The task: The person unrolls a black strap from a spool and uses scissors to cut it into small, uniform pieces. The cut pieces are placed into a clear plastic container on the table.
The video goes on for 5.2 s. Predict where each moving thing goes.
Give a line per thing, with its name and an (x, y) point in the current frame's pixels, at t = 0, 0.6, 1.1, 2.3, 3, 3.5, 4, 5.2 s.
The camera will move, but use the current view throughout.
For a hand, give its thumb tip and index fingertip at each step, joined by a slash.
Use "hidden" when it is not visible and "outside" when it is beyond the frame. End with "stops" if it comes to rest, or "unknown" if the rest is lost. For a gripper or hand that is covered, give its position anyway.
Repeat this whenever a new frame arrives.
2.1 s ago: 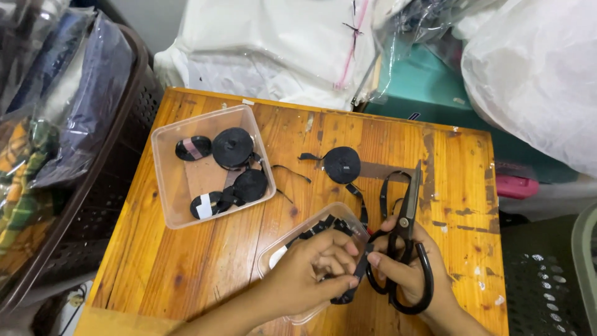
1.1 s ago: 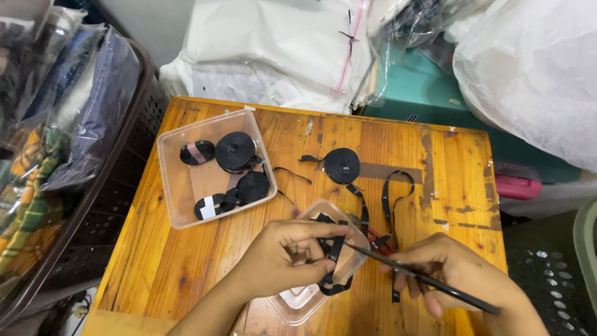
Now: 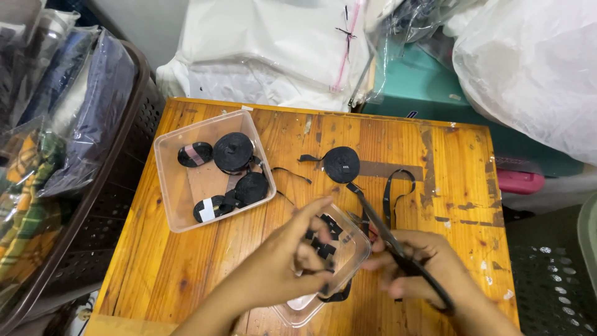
black scissors: (399, 252) (399, 250) (406, 243) (405, 283) (388, 258) (415, 242) (427, 262) (409, 264)
black label strap: (338, 295) (359, 275) (366, 286) (340, 269) (353, 279) (369, 285) (342, 267) (334, 296)
left hand: (326, 282)/(331, 200) (366, 297)/(366, 237) (371, 305)/(381, 278) (343, 286)/(354, 248) (356, 298)/(349, 211) (365, 314)/(362, 277) (349, 287)/(358, 245) (318, 283)/(316, 200)
right hand: (390, 293)/(375, 252) (367, 275)/(379, 253) (379, 265)/(382, 240) (386, 303)/(408, 302) (367, 295)/(366, 257) (383, 258)/(390, 237) (433, 306)/(398, 238) (401, 285)/(388, 268)

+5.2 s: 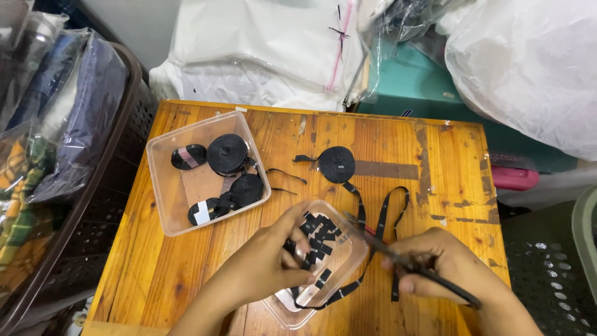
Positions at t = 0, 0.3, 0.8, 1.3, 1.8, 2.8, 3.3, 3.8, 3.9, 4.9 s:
black scissors: (406, 263) (387, 257) (485, 210) (478, 188) (400, 251) (366, 202) (380, 250) (373, 250) (374, 249) (357, 227)
black label strap: (331, 297) (343, 276) (389, 257) (362, 255) (365, 291) (330, 265) (290, 252) (306, 253) (307, 254) (332, 253)
left hand: (314, 284)/(312, 200) (345, 297)/(336, 201) (359, 315)/(367, 289) (275, 314)/(269, 319) (371, 310)/(362, 273) (328, 287)/(346, 243) (297, 262)/(306, 203) (310, 274)/(322, 215) (310, 274)/(322, 215) (334, 272)/(319, 192)
right hand: (398, 284)/(385, 268) (366, 296)/(360, 255) (443, 218)/(465, 197) (440, 193)/(462, 177) (373, 279)/(377, 249) (342, 231)/(343, 201) (371, 278)/(353, 263) (360, 269)/(352, 265) (361, 269)/(354, 265) (338, 255)/(335, 230)

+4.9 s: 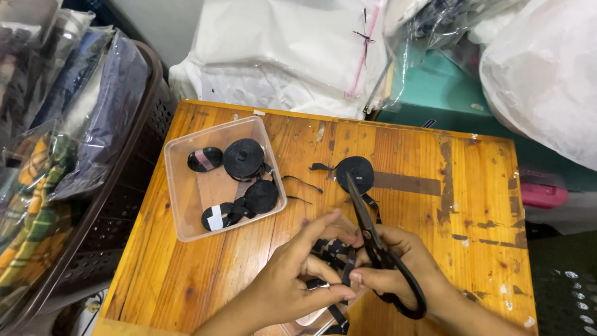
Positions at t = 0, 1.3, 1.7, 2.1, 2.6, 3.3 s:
black scissors: (375, 245) (417, 268) (411, 276) (403, 273) (398, 253) (391, 240)
black label strap: (348, 273) (324, 266) (337, 273) (334, 274) (332, 293) (356, 284)
left hand: (351, 296)/(338, 210) (330, 282)/(332, 235) (342, 287)/(350, 251) (342, 288)/(349, 247) (333, 300)/(334, 211) (356, 307)/(361, 261)
right hand: (353, 274)/(351, 246) (411, 299)/(410, 282) (398, 300)/(384, 290) (394, 298)/(393, 287) (383, 291)/(367, 254) (362, 262)/(367, 239)

